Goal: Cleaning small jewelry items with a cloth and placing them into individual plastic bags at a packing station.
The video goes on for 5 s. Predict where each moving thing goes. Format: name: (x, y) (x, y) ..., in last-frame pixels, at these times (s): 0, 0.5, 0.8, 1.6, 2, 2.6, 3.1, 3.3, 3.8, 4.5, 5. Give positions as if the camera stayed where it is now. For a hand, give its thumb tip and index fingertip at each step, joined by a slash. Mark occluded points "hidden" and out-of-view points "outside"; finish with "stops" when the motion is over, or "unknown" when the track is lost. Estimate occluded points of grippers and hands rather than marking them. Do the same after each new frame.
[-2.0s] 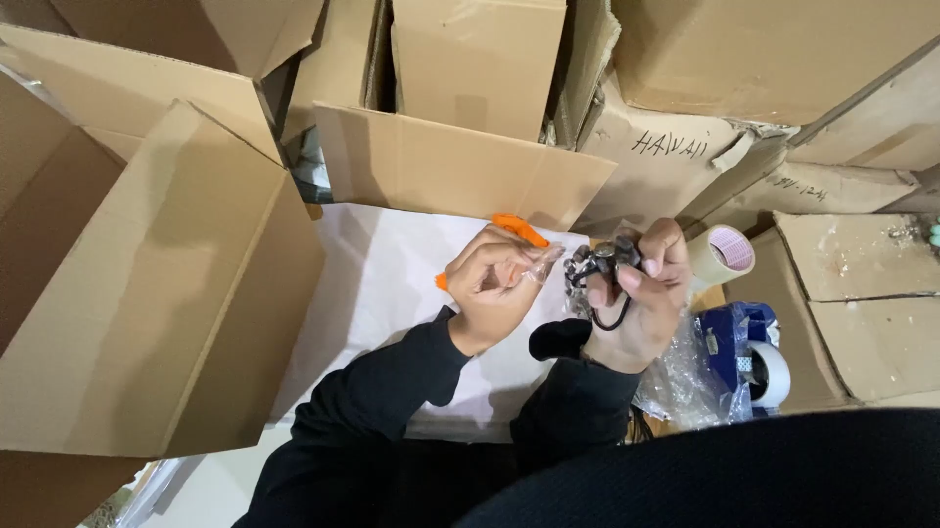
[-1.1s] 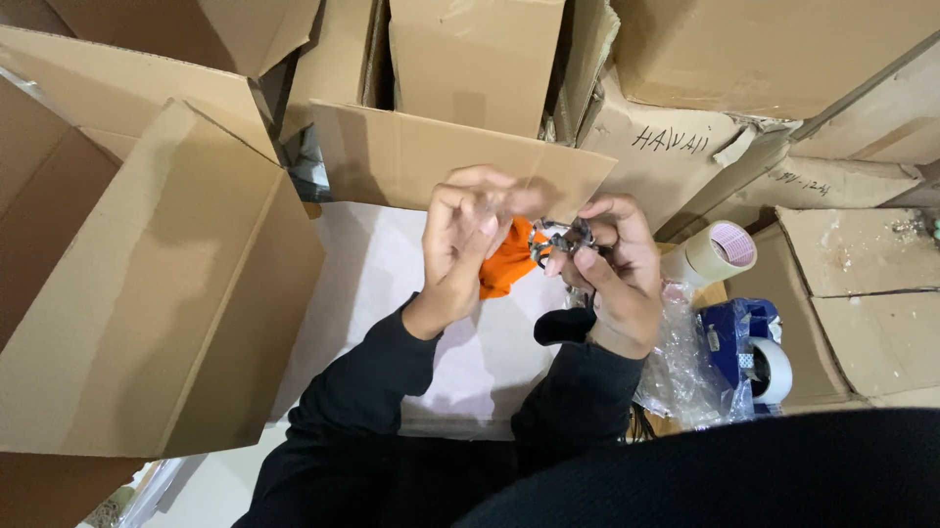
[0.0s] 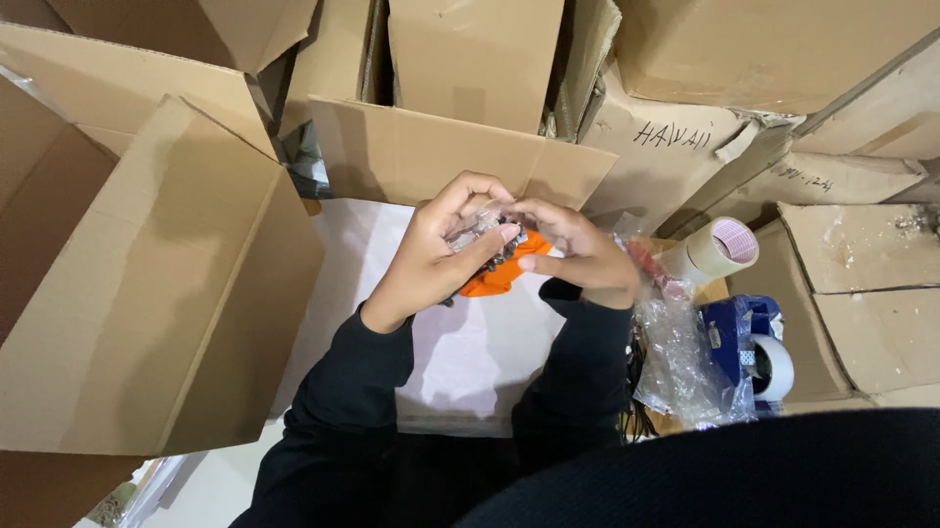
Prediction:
beaded necklace with black cord: (507, 242) (512, 236) (520, 227) (556, 228) (554, 232) (546, 247) (560, 244) (579, 247) (580, 251) (578, 247) (573, 254)
small clear plastic bag: (476, 227) (464, 223) (469, 224) (500, 231) (505, 229) (508, 236) (518, 233) (513, 233) (509, 238) (530, 239) (499, 243)
left hand: (509, 235)/(508, 202) (498, 228)/(498, 193) (506, 231)/(502, 197) (505, 214)/(507, 221) (505, 214)/(511, 216) (516, 219)/(519, 214) (524, 214)/(516, 215) (534, 215)/(508, 222) (546, 226)/(519, 222) (542, 222)/(546, 214) (527, 258)/(532, 236)
right hand: (516, 263)/(497, 214) (527, 238)/(500, 239) (522, 234)/(511, 230) (585, 231)/(560, 233) (577, 242)/(557, 238) (545, 252)/(547, 271) (550, 239)/(562, 271) (569, 229)/(577, 265) (533, 247)/(562, 260) (540, 234)/(539, 237) (529, 245)/(540, 261)

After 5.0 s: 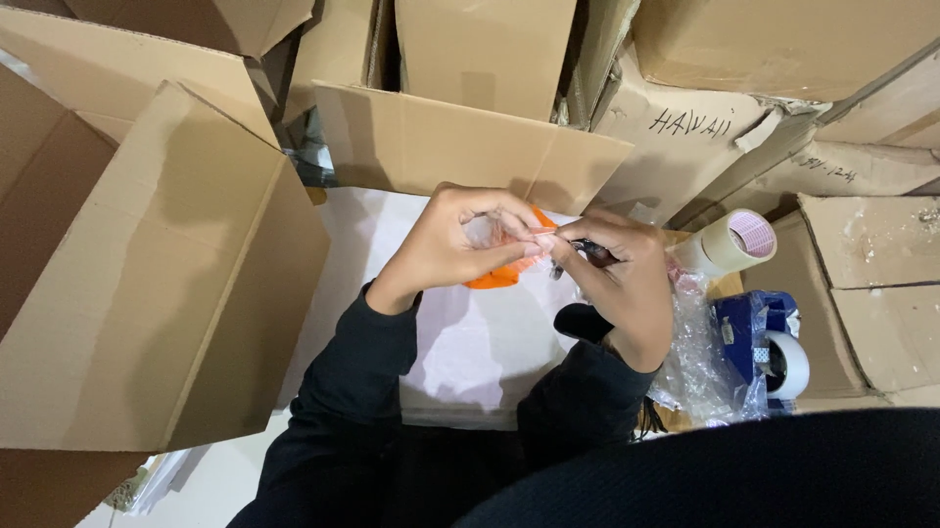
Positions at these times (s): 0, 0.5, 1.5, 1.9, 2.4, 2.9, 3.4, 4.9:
beaded necklace with black cord: (585, 251) (589, 245) (609, 231) (633, 226) (611, 228) (611, 244) (617, 249) (620, 250)
small clear plastic bag: (507, 239) (507, 239) (507, 243) (499, 265) (516, 262) (542, 243) (550, 244) (538, 238)
left hand: (536, 255)/(541, 231) (524, 212)/(532, 189) (522, 193)/(533, 183) (535, 216)/(535, 199) (548, 234)/(553, 214) (554, 235)/(559, 223) (552, 237)/(561, 228) (546, 226)/(551, 217)
right hand: (538, 241)/(549, 257) (545, 239)/(549, 241) (564, 233)/(583, 216) (663, 222)/(663, 218) (624, 222)/(627, 214) (614, 235)/(615, 228) (594, 243)/(604, 237) (595, 242)/(615, 228)

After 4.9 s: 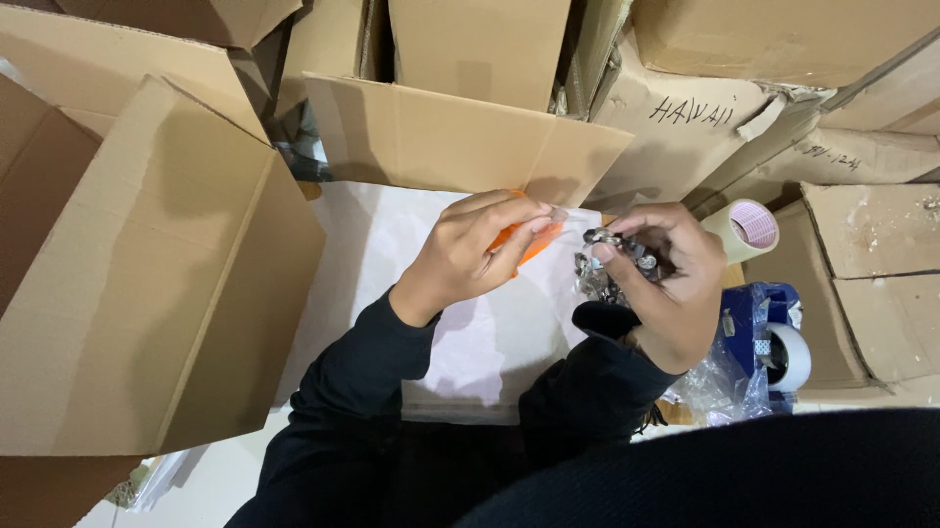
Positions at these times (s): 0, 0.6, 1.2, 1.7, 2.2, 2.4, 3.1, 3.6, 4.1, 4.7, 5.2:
beaded necklace with black cord: (621, 246) (615, 242) (611, 236) (601, 231) (576, 250) (562, 254) (510, 215) (549, 225) (560, 260) (553, 262) (560, 255)
small clear plastic bag: (536, 235) (556, 229) (550, 233) (545, 234) (526, 247) (515, 247) (487, 218) (501, 225) (516, 253) (517, 252) (528, 256)
left hand: (544, 223)/(550, 213) (554, 224)/(557, 232) (545, 224)/(565, 214) (566, 245)/(579, 223) (536, 249)/(547, 249) (527, 248)/(537, 248) (486, 216)/(495, 218) (518, 245)/(538, 193) (524, 268)/(554, 226) (533, 272)/(562, 224) (533, 274)/(543, 250)
right hand: (595, 238)/(616, 223) (581, 227)/(599, 218) (574, 218)/(602, 213) (567, 218)/(582, 207) (573, 252)/(569, 236) (581, 244)/(569, 246) (519, 225)/(501, 210) (543, 224)/(541, 216) (544, 270)/(537, 245) (542, 258)/(536, 261) (567, 258)/(580, 245)

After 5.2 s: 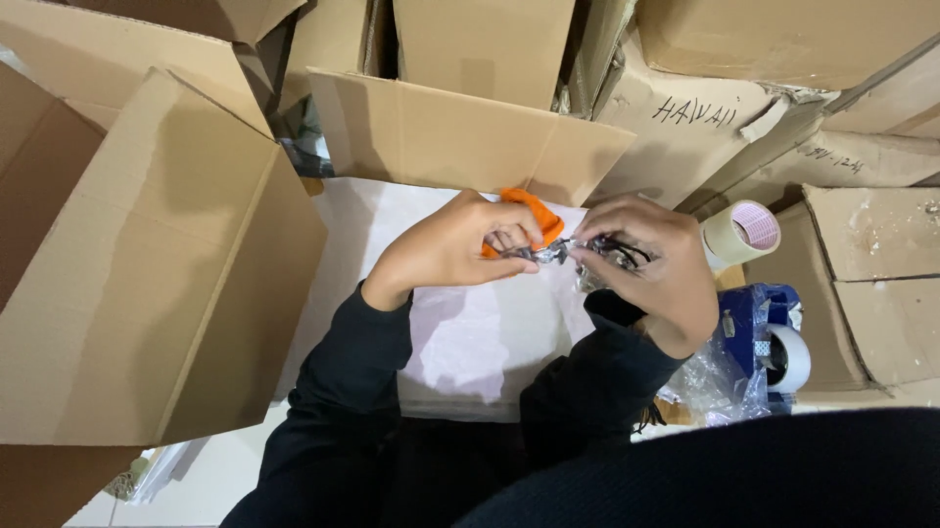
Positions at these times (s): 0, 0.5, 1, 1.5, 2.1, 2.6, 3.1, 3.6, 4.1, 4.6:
beaded necklace with black cord: (561, 252) (555, 246) (543, 248) (551, 251) (557, 235) (558, 215) (553, 226) (540, 218) (541, 244) (550, 246)
small clear plastic bag: (529, 252) (534, 246) (530, 246) (528, 251) (526, 244) (539, 217) (534, 224) (535, 217) (537, 245) (538, 250)
left hand: (534, 271)/(544, 247) (543, 269)/(555, 232) (546, 264)/(555, 237) (539, 268)/(554, 245) (551, 243)/(565, 188) (526, 258)/(552, 214) (543, 255)/(551, 235) (526, 242)/(545, 224) (543, 271)/(569, 227) (567, 264)/(585, 230)
right hand: (568, 255)/(581, 242) (569, 237)/(573, 239) (557, 244)/(553, 250) (561, 245)/(564, 233) (545, 234)/(552, 225) (575, 203)/(590, 191) (563, 231)/(566, 205) (590, 234)/(594, 214) (576, 229)/(575, 222) (586, 229)/(584, 224)

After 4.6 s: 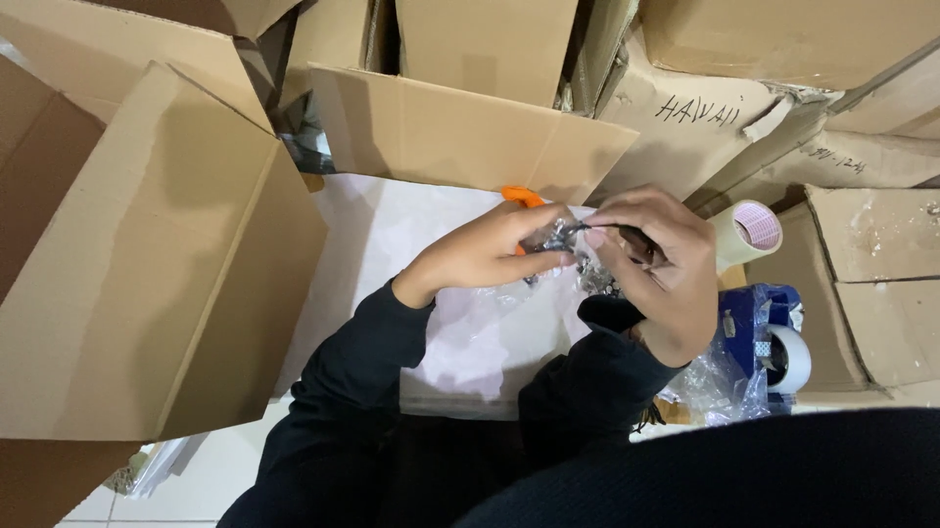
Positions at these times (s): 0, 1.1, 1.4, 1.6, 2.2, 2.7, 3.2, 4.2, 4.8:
beaded necklace with black cord: (552, 242) (537, 238) (530, 261) (535, 244) (528, 242) (536, 244) (533, 251) (491, 249) (500, 262)
small clear plastic bag: (540, 246) (537, 235) (542, 238) (546, 228) (555, 217) (557, 221) (585, 212) (502, 223) (513, 231)
left hand: (569, 261)/(587, 226) (556, 249)/(563, 217) (552, 249)/(561, 210) (554, 249)/(562, 208) (553, 239)/(561, 211) (554, 245)/(560, 194) (538, 255)/(565, 195) (518, 179)/(516, 145) (494, 174)/(533, 180)
right hand: (589, 225)/(586, 220) (568, 199)/(574, 201) (586, 193)/(592, 203) (581, 200)/(586, 215) (599, 178)/(607, 178) (593, 181)/(596, 186) (664, 180)/(675, 171) (553, 177)/(581, 138) (575, 185)/(545, 181)

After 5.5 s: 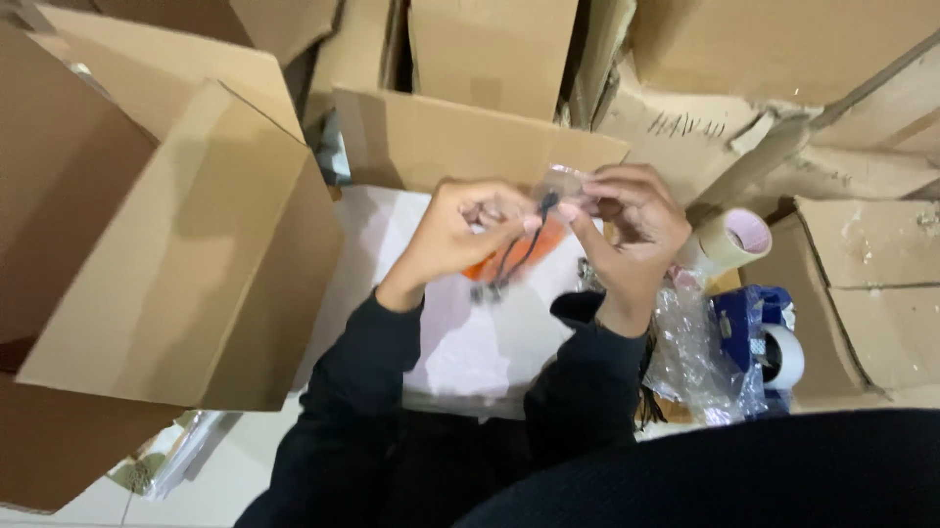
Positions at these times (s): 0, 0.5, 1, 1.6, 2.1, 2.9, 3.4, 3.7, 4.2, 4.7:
beaded necklace with black cord: (510, 258) (484, 287) (497, 339) (505, 339) (491, 340) (498, 333) (501, 308) (505, 329) (495, 334) (488, 334)
small clear plastic bag: (529, 232) (475, 249) (498, 301) (504, 313) (487, 322) (494, 318) (499, 296) (504, 312) (493, 320) (481, 316)
left hand: (531, 228)/(536, 212) (463, 242)/(456, 231) (527, 296)/(535, 315) (508, 281)/(521, 294) (481, 263)/(485, 274) (492, 264)/(489, 276) (504, 293)/(511, 321) (509, 291)/(518, 309) (493, 257)/(504, 262) (475, 243)/(490, 240)
right hand: (561, 200)/(585, 186) (501, 296)/(502, 234) (501, 329)/(491, 327) (516, 347)/(504, 352) (504, 356)/(493, 359) (501, 352)/(499, 351) (511, 356)/(506, 352) (512, 352)/(507, 357) (505, 350)/(492, 364) (495, 357)/(488, 346)

